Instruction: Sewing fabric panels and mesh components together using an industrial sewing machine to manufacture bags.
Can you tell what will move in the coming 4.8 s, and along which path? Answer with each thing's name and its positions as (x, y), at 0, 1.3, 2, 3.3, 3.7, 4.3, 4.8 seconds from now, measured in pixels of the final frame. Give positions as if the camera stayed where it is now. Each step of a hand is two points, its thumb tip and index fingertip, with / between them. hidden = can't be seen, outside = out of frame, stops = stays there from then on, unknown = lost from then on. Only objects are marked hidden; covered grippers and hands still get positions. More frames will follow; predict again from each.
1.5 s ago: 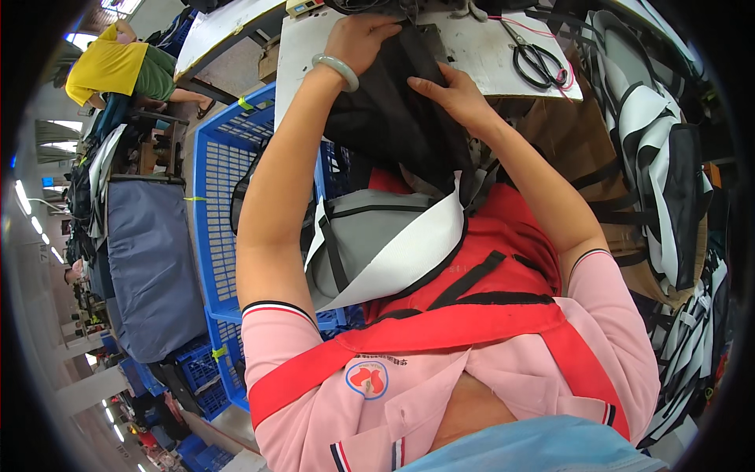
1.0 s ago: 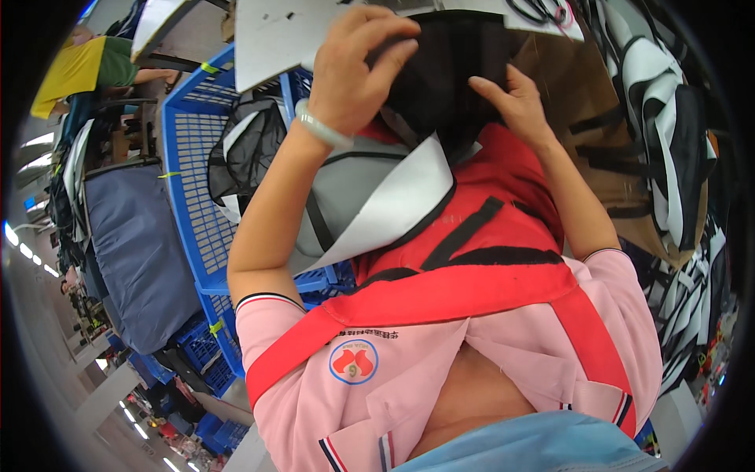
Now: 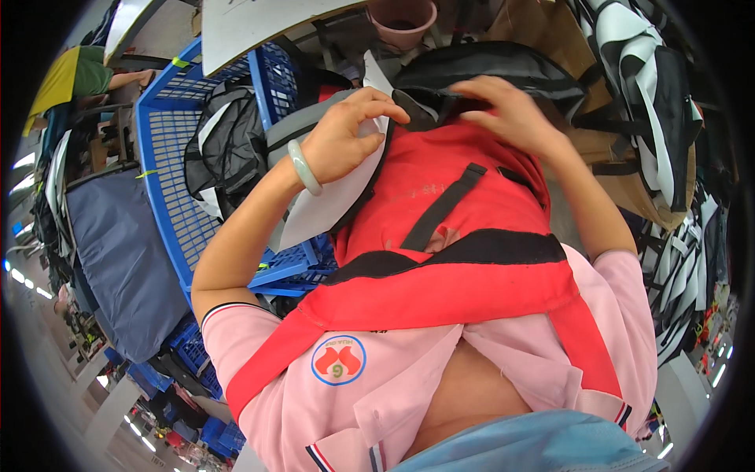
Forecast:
black mesh and gray bag panel with white trim: (495, 68) hidden (410, 115) (426, 7) (424, 6) (423, 8) (455, 56)
black mesh and gray bag panel with white trim: (330, 165) (350, 96) (294, 169) (281, 76) (294, 64) (294, 55) (337, 138)
left hand: (376, 139)/(401, 123) (295, 79)/(299, 55) (343, 89)/(345, 79) outside outside outside (424, 42)/(431, 42)
right hand: (475, 118)/(463, 91) (310, 80)/(337, 66) (371, 94)/(349, 69) outside outside outside (458, 106)/(454, 94)

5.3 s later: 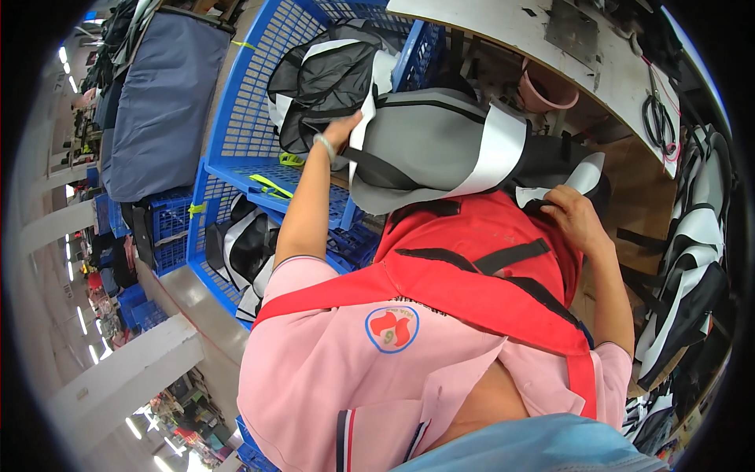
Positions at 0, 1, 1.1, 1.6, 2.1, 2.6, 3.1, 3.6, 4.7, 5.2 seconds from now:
black mesh and gray bag panel with white trim: (566, 171) (572, 180) (579, 182) (583, 181) (664, 218) (628, 190) (628, 215) (613, 143) (601, 121) (604, 122)
black mesh and gray bag panel with white trim: (431, 147) (455, 120) (459, 117) (492, 119) (584, 105) (515, 99) (513, 129) (505, 72) (501, 58) (496, 58)
left hand: (362, 110)/(366, 122) (464, 146)/(468, 142) (425, 121)/(434, 110) (426, 115)/(408, 112) (599, 209)/(557, 195) (539, 169)/(538, 160) (585, 141)/(583, 138) (597, 39)/(588, 32) (588, 18)/(582, 11) (587, 13)/(584, 6)
right hand: (548, 210)/(551, 203) (500, 184)/(505, 178) (502, 185)/(507, 178) (553, 170)/(560, 162) (578, 233)/(595, 215) (569, 219)/(573, 200) (617, 203)/(614, 181) (620, 74)/(625, 81) (609, 45)/(622, 60) (610, 42)/(612, 51)

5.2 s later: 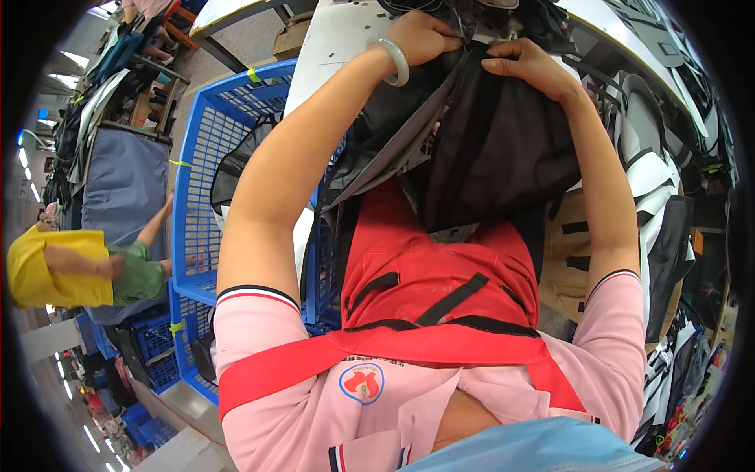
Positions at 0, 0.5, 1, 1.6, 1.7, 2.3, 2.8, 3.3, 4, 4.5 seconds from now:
black mesh and gray bag panel with white trim: (501, 147) (504, 152) (578, 213) (666, 148) (659, 153) (649, 135) (651, 126) (641, 163) hidden hidden
black mesh and gray bag panel with white trim: (389, 130) (392, 122) (370, 162) (401, 174) (399, 171) (388, 180) (402, 178) (405, 178) (372, 194) (367, 189)
left hand: (458, 44)/(455, 37) (438, 32)/(433, 28) (413, 195)/(413, 188) (453, 236)/(452, 232) (452, 238)/(451, 233) (450, 247)/(447, 243) (445, 247)/(444, 241) (450, 247)/(452, 242) (463, 261)/(463, 255) (429, 236)/(426, 228)
right hand: (483, 66)/(490, 71) (489, 58)/(502, 64) (648, 218)/(650, 212) (667, 199)/(677, 210) (647, 180)/(661, 197) (668, 168)/(672, 167) (681, 111)/(686, 108) (664, 186)/(665, 180) (439, 193)/(436, 191) (440, 197)/(439, 196)

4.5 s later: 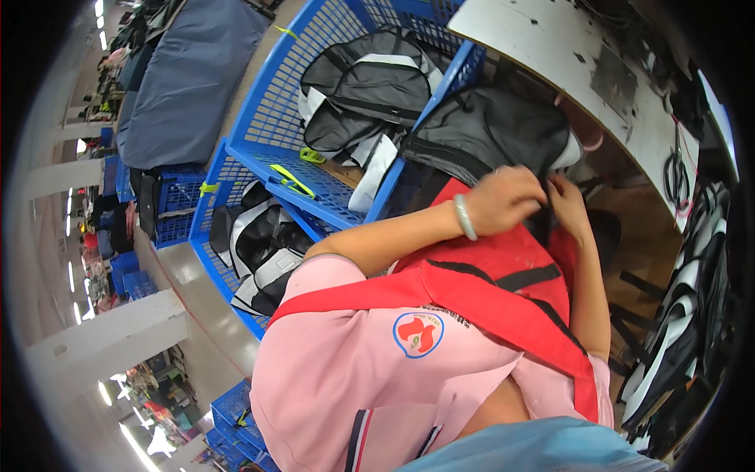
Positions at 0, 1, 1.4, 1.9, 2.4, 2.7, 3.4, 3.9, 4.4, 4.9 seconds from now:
black mesh and gray bag panel with white trim: (490, 136) (499, 141) (524, 128) (661, 195) (655, 211) (641, 195) (637, 180) (635, 174) (629, 216) (595, 217)
black mesh and gray bag panel with white trim: (363, 94) (363, 94) (363, 94) (425, 126) (451, 138) (451, 126) (467, 114) (475, 110) (434, 144) (477, 165)
left hand: (532, 209)/(533, 201) (402, 151)/(404, 142) (470, 124)/(468, 113) (629, 318)/(629, 305) (653, 133)/(644, 128) (631, 96)/(626, 92) (626, 73)/(621, 64) (626, 61)/(621, 58) (563, 142)/(551, 130) (521, 129)/(524, 121)
right hand: (546, 181)/(543, 181) (568, 187)/(565, 176) (591, 177)/(594, 166) (662, 331)/(670, 276) (666, 168)/(665, 159) (651, 128)/(654, 137) (647, 97)/(642, 95) (653, 93)/(649, 99) (631, 199)/(635, 183) (552, 234)/(554, 224)

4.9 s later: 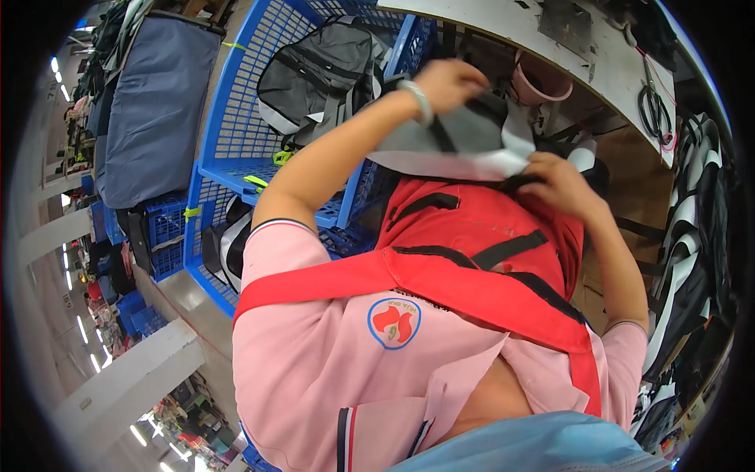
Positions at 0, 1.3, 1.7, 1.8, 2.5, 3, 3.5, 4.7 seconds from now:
black mesh and gray bag panel with white trim: (572, 165) (551, 158) (649, 175) (643, 220) (677, 199) (713, 195) hidden (683, 84)
black mesh and gray bag panel with white trim: (448, 136) (474, 82) (459, 134) (518, 149) (529, 99) (494, 99) (490, 68) (498, 47)
left hand: (477, 90)/(479, 81) (431, 74)/(417, 76) (610, 179)/(562, 169) (641, 217)/(602, 197) (572, 112)/(582, 104) (588, 53)/(590, 60) (572, 15)/(574, 19) outside/(577, 0)
right hand: (530, 191)/(530, 180) (569, 169)/(572, 159) (599, 205)/(609, 181) (629, 239)/(644, 220) (633, 181)/(645, 164) (642, 128)/(645, 125) (625, 63)/(618, 65) (621, 35)/(611, 28)

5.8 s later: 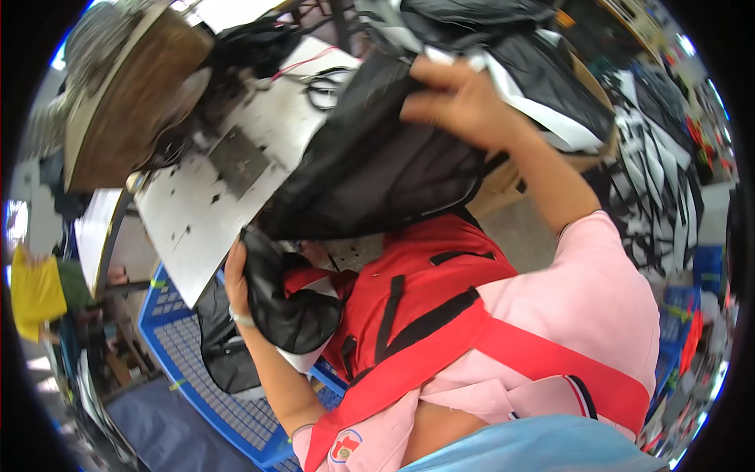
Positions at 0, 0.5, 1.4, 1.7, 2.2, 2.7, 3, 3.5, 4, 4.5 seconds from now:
black mesh and gray bag panel with white trim: (383, 159) (554, 71) (461, 113) stops
black mesh and gray bag panel with white trim: (293, 301) (301, 312) (295, 314) (294, 328) (289, 327) (288, 329) (290, 330) stops
black-handled scissors: (324, 86) (324, 86) (324, 86) (316, 97) (332, 277) (329, 280) (327, 279) (321, 277) (324, 276) (326, 273)
left hand: (239, 248)/(250, 230) (279, 265)/(280, 252) (273, 260)/(274, 244) (266, 282)/(266, 260) (256, 288)/(261, 268) (253, 291)/(256, 270) unknown
right hand: (415, 117)/(407, 86) (611, 5)/outside (393, 74)/(382, 64) (331, 94)/(316, 76) (341, 302)/(320, 270) (347, 303)/(330, 275) (346, 302)/(326, 270) (336, 303)/(316, 265) (340, 296)/(318, 261) (337, 295)/(327, 269)

